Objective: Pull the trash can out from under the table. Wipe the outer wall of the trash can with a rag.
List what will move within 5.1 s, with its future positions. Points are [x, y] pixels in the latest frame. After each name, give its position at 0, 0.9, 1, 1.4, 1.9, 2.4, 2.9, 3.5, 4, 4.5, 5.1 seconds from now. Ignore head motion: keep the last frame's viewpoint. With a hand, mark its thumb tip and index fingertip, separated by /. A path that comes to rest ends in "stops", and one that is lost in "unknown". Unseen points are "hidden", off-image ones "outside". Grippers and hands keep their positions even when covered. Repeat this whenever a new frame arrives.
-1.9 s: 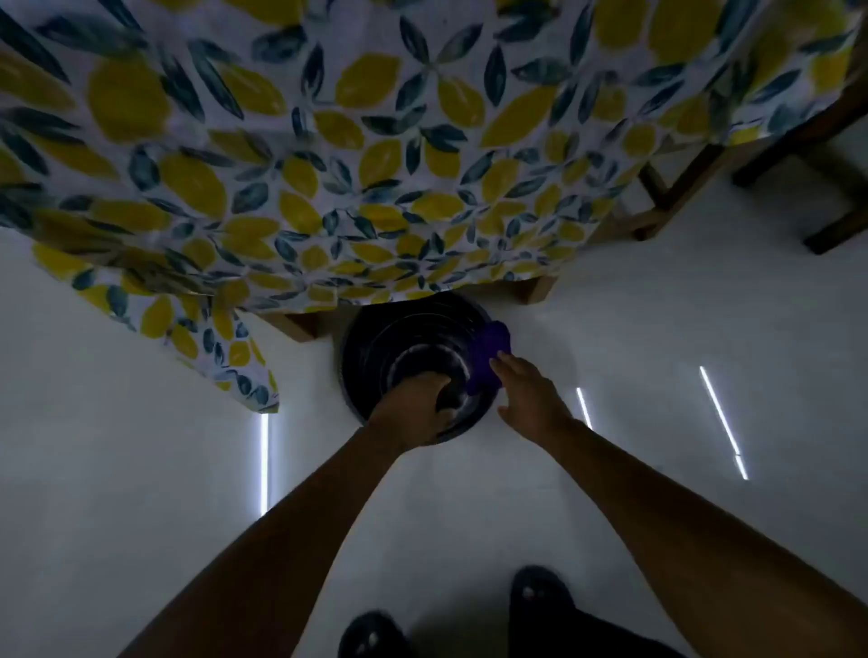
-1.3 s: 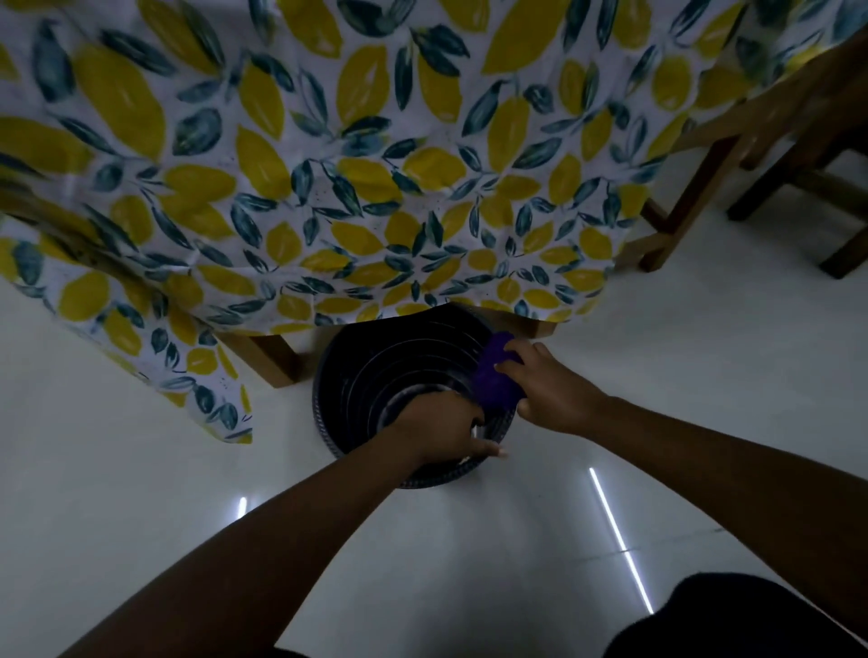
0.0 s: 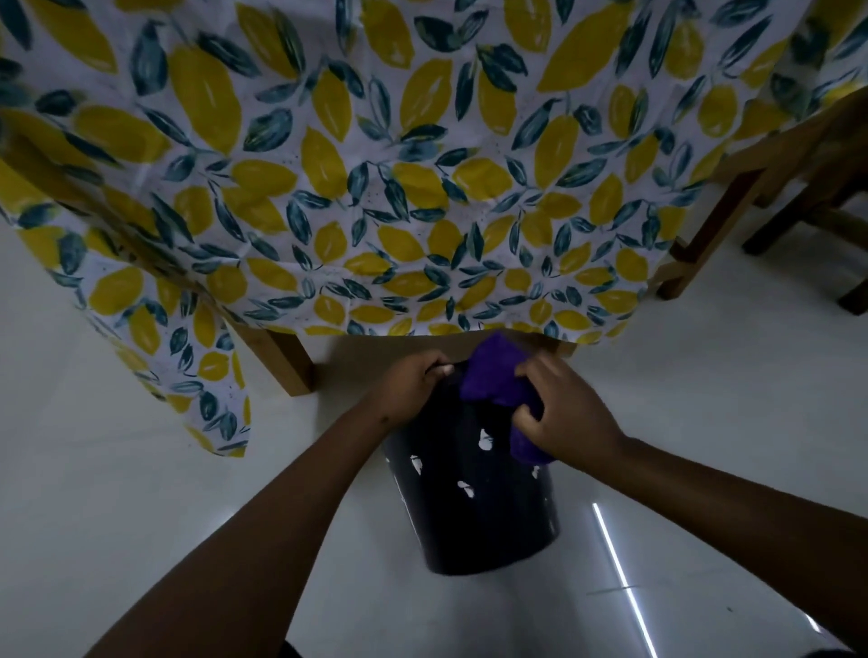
dark grey plastic trash can: [472, 468] [463, 467] [460, 464] [457, 466] [459, 466] [459, 467] [449, 467] [448, 459] stops
purple rag: [507, 389] [483, 407] [483, 435] [479, 436] [473, 424] [472, 427] [472, 460] [473, 466] [476, 451] [485, 452] [492, 435]
left hand: [448, 368]/[449, 378] [445, 365]/[457, 363] [444, 366]/[451, 362] [441, 368]/[447, 361] [446, 369]/[452, 361] [445, 371]/[451, 361] [437, 372]/[442, 362] [432, 371]/[436, 359] [432, 376]/[443, 361] [427, 377]/[433, 368] [423, 380]/[423, 372]
right hand: [523, 406]/[518, 377] [483, 451]/[457, 409] [480, 489]/[451, 450] [476, 483]/[458, 439] [484, 464]/[462, 425] [485, 471]/[454, 432] [473, 499]/[440, 455] [459, 506]/[444, 447] [454, 475]/[455, 421] [467, 458]/[476, 416] [478, 434]/[488, 397]

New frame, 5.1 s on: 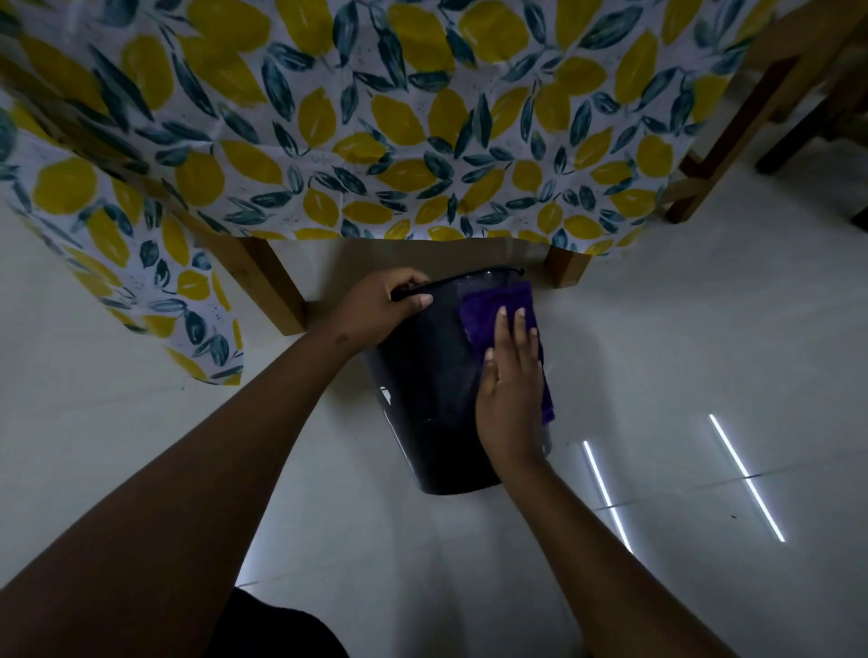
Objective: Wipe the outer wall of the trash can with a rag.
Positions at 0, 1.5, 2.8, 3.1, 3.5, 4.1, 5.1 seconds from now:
dark grey plastic trash can: [456, 381] [450, 375] [453, 386] [439, 387] [434, 387] [429, 379] [439, 384]
purple rag: [507, 351] [484, 388] [483, 378] [491, 390] [469, 362] [468, 369] [457, 391]
left hand: [430, 296]/[430, 289] [431, 292]/[430, 281] [444, 303]/[445, 278] [418, 305]/[420, 288] [417, 301]/[423, 286] [409, 296]/[412, 279] [418, 289]/[424, 284]
right hand: [492, 352]/[502, 313] [455, 404]/[458, 355] [446, 400]/[444, 344] [469, 401]/[473, 354] [449, 380]/[448, 327] [446, 377]/[446, 325] [428, 415]/[413, 363]

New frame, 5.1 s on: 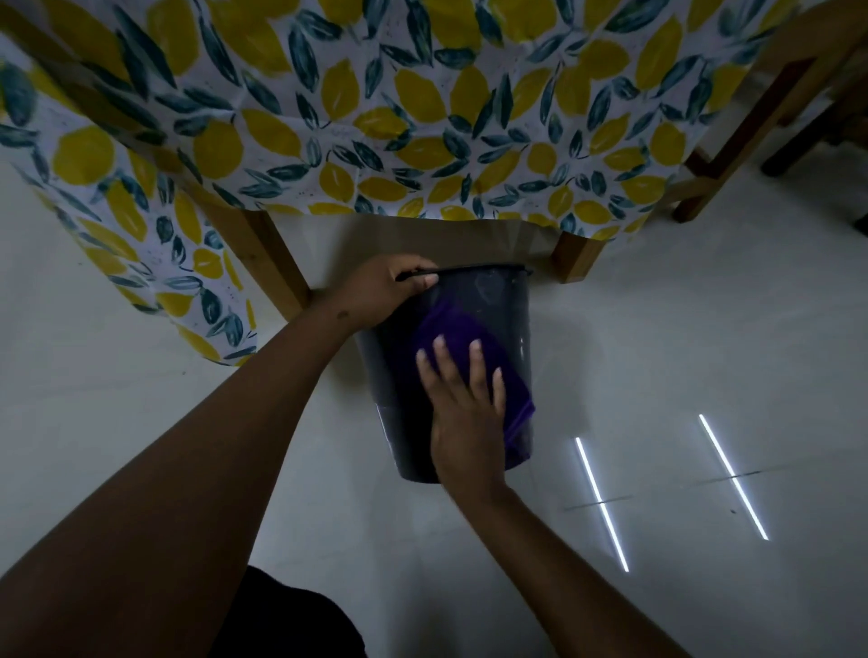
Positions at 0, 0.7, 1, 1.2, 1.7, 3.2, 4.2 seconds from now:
dark grey plastic trash can: [452, 372] [440, 364] [438, 364] [434, 363] [436, 369] [441, 360] [434, 375]
purple rag: [471, 379] [484, 344] [473, 402] [485, 344] [471, 380] [480, 399] [477, 345]
left hand: [435, 275]/[440, 270] [437, 275]/[427, 268] [438, 273]/[426, 265] [431, 274]/[420, 272] [440, 279]/[427, 283] [421, 275]/[413, 272] [429, 286]/[429, 280]
right hand: [441, 402]/[427, 350] [469, 362]/[467, 313] [444, 433]/[449, 373] [473, 353]/[480, 308] [441, 413]/[440, 350] [449, 429]/[452, 375] [457, 354]/[460, 308]

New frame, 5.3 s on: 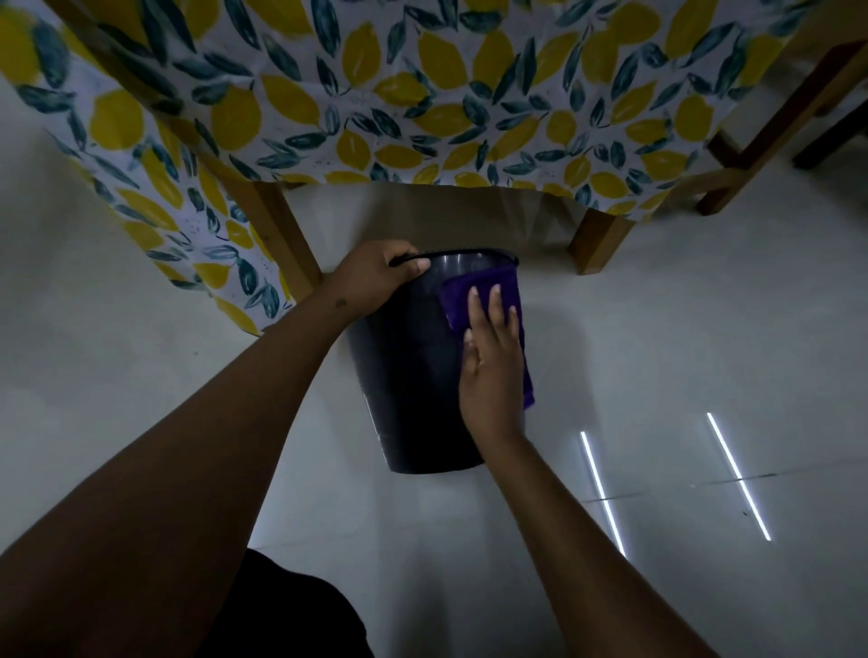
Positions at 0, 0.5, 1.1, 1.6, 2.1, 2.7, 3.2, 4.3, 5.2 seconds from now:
dark grey plastic trash can: [438, 358] [439, 360] [438, 363] [441, 360] [446, 358] [449, 355] [458, 354] [454, 348] [461, 353]
purple rag: [490, 335] [474, 348] [501, 357] [472, 389] [463, 414] [473, 421] [499, 394] [489, 366] [464, 383]
left hand: [427, 260]/[420, 274] [431, 260]/[426, 272] [428, 264]/[420, 279] [432, 260]/[423, 274] [434, 258]/[424, 272] [439, 255]/[430, 272] [444, 257]/[430, 274] [448, 255]/[423, 273] [456, 260]/[462, 246]
right hand: [470, 334]/[475, 289] [446, 375]/[437, 317] [491, 341]/[506, 299] [440, 409]/[440, 349] [426, 458]/[411, 393] [438, 471]/[426, 401] [466, 407]/[476, 351] [462, 385]/[461, 334] [433, 422]/[413, 365]

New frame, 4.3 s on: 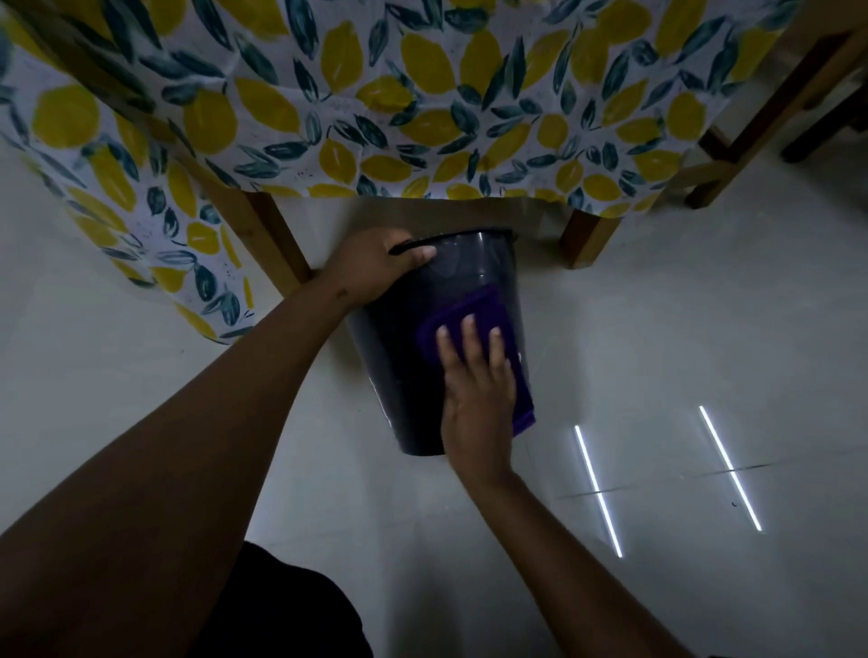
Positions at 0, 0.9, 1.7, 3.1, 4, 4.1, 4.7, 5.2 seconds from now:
dark grey plastic trash can: [441, 342] [448, 347] [442, 343] [426, 347] [421, 351] stops
purple rag: [476, 360] [451, 377] [474, 386] [469, 331] [453, 394] [455, 355] [458, 361] [454, 383]
left hand: [433, 247]/[408, 266] [441, 252]/[447, 238] [433, 249]/[428, 251] [414, 255]/[409, 252] [417, 260]/[415, 252] [417, 252]/[412, 259] [417, 247]/[412, 255] [412, 249]/[405, 261]
right hand: [449, 379]/[447, 327] [421, 417]/[400, 360] [446, 419]/[431, 358] [454, 357]/[438, 298] [426, 436]/[401, 376] [433, 388]/[408, 331] [438, 395]/[414, 338] [430, 421]/[405, 360]

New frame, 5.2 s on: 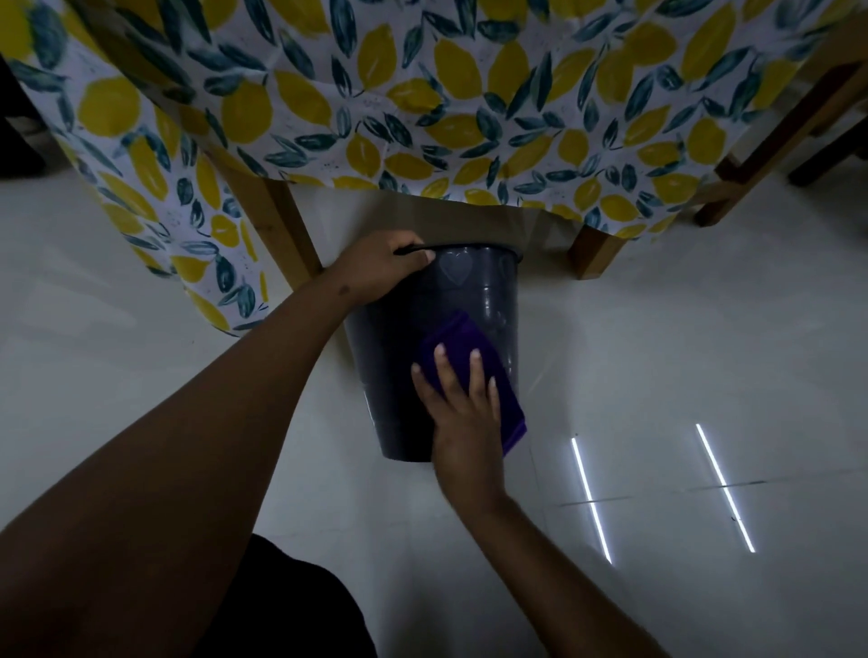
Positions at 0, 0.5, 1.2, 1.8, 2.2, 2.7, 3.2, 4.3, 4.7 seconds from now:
dark grey plastic trash can: [435, 351] [439, 352] [439, 356] [446, 350] [445, 351] [449, 348] [447, 349] [467, 344] [471, 344]
purple rag: [467, 384] [467, 408] [462, 383] [456, 387] [493, 364] [474, 366] [446, 402] [491, 343] [467, 413]
left hand: [433, 251]/[424, 263] [434, 252]/[439, 243] [438, 263]/[430, 267] [433, 259]/[426, 259] [430, 259]/[425, 262] [437, 258]/[431, 260] [428, 261]/[423, 261] [449, 260]/[447, 264] [458, 260]/[457, 257]
right hand: [441, 420]/[420, 359] [438, 458]/[423, 392] [429, 416]/[413, 360] [431, 418]/[411, 372] [471, 369]/[480, 328] [452, 398]/[439, 349] [433, 456]/[399, 401] [478, 378]/[454, 320] [470, 455]/[423, 431]

